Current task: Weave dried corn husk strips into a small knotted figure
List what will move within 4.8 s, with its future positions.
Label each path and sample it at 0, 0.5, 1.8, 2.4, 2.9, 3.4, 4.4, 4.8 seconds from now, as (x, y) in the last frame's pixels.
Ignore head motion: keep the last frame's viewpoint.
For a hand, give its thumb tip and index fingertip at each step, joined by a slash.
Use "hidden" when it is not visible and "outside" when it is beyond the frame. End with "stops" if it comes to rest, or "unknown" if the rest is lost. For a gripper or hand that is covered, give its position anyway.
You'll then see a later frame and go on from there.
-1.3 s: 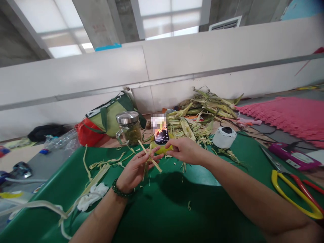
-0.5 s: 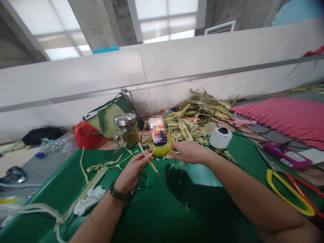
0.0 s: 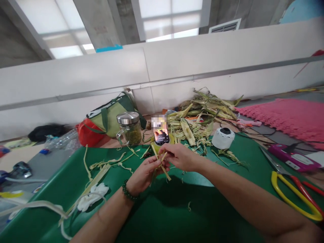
knotted corn husk figure: (160, 163) (155, 160) (157, 160) (154, 159) (151, 157) (154, 157) (151, 157) (154, 157)
left hand: (165, 160)/(166, 161) (162, 156)/(161, 160) (164, 158)/(165, 163) (161, 159)/(157, 160) (157, 153)/(154, 155) (157, 155)/(156, 155) (156, 152)/(153, 153) (161, 155)/(158, 157)
right hand: (165, 156)/(159, 155) (172, 148)/(161, 142) (159, 154)/(163, 158) (163, 158)/(162, 162) (161, 158)/(161, 163) (159, 162)/(165, 166) (161, 160)/(162, 164) (156, 153)/(161, 157)

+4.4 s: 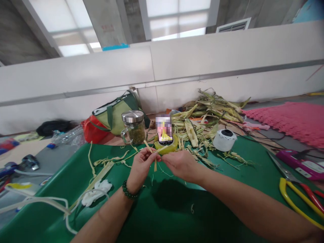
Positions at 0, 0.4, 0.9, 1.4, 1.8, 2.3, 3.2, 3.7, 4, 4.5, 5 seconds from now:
knotted corn husk figure: (155, 156) (159, 157) (155, 154) (163, 161) (159, 158) (162, 159) (159, 157) (159, 158) (163, 167) (161, 156) (159, 155)
left hand: (161, 151)/(157, 153) (166, 155)/(162, 156) (161, 153)/(157, 153) (171, 167)/(167, 168) (165, 160)/(161, 162) (166, 166)/(163, 166) (163, 157)/(160, 158) (162, 157)/(160, 157) (169, 168)/(165, 167) (165, 156)/(160, 158) (164, 153)/(162, 156)
right hand: (165, 159)/(166, 164) (161, 152)/(165, 157) (162, 154)/(164, 156) (168, 159)/(168, 163) (164, 161)/(165, 166) (165, 161)/(165, 166) (165, 163)/(165, 166) (163, 159)/(164, 165) (167, 160)/(169, 165) (166, 162)/(167, 165) (164, 152)/(162, 152)

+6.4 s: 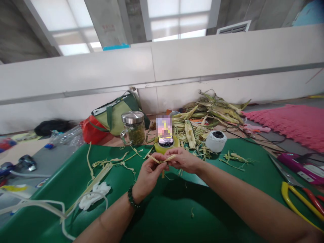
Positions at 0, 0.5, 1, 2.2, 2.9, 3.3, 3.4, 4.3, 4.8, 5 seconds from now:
knotted corn husk figure: (162, 163) (163, 166) (163, 165) (164, 170) (162, 164) (165, 166) (165, 167) (159, 160) stops
left hand: (169, 162)/(167, 161) (170, 163)/(166, 164) (169, 163)/(167, 162) (172, 169)/(167, 171) (166, 159)/(164, 158) (170, 163)/(167, 162) (170, 164)/(166, 163) (164, 157)/(161, 157) stops
right hand: (165, 161)/(168, 161) (162, 161)/(167, 165) (163, 158)/(166, 163) (160, 160)/(167, 166) (162, 155)/(168, 160) (164, 158)/(167, 163) (164, 159)/(168, 163) (167, 160)/(166, 163) (168, 170)/(165, 170) (164, 164)/(166, 169)

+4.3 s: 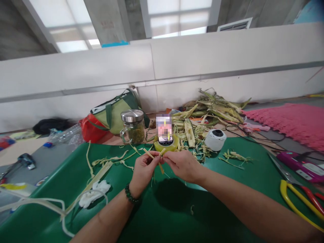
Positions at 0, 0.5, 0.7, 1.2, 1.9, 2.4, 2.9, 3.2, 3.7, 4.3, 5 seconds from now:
knotted corn husk figure: (158, 159) (158, 161) (158, 159) (164, 162) (166, 170) (166, 168) (165, 173) (166, 171) (166, 174) (167, 176) (170, 179)
left hand: (163, 156)/(160, 156) (162, 158)/(162, 159) (161, 157)/(161, 158) (161, 173)/(163, 148) (162, 164)/(164, 170) (151, 150)/(156, 155) (165, 168)/(163, 171) (167, 164)/(162, 170) (164, 162)/(165, 170) (163, 169)/(166, 170) (171, 172)/(171, 175)
right hand: (166, 159)/(165, 162) (168, 169)/(164, 169) (163, 163)/(166, 167) (162, 156)/(169, 163) (168, 163)/(175, 166) (166, 160)/(176, 162) (167, 166)/(175, 168) (166, 163)/(176, 165) (168, 163)/(169, 167) (166, 170)/(168, 173) (170, 138)/(170, 130)

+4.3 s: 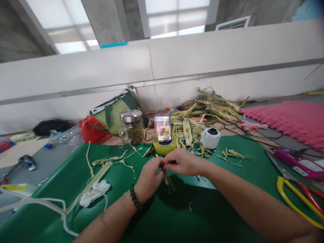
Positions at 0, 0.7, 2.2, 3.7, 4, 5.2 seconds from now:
knotted corn husk figure: (166, 174) (169, 178) (168, 169) (167, 168) (166, 167) (164, 170)
left hand: (162, 168)/(165, 169) (170, 170)/(170, 174) (165, 162)/(164, 164) (162, 160)/(162, 163) (162, 159)/(160, 162) (166, 161)/(159, 163)
right hand: (165, 168)/(166, 171) (169, 138)/(168, 129) (164, 158)/(164, 162) (164, 158)/(163, 160) (164, 160)/(166, 165) (160, 162)/(161, 164)

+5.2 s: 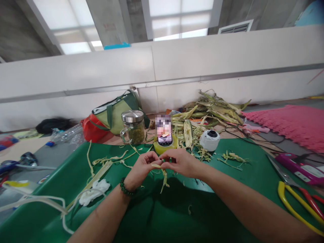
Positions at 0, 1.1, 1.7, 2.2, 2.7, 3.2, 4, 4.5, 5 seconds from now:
left hand: (166, 163)/(159, 164) (164, 161)/(159, 163) (167, 166)/(159, 166) (164, 167)/(162, 168) (161, 165)/(161, 169) (157, 164)/(164, 166) (156, 165)/(162, 165) (157, 166)/(164, 164) (157, 167)/(165, 166)
right hand: (160, 163)/(161, 165) (162, 163)/(160, 164) (167, 158)/(160, 156) (169, 166)/(164, 169) (165, 161)/(161, 167) (162, 160)/(160, 162) (163, 157)/(159, 159) (161, 162)/(161, 164) (157, 160)/(163, 162)

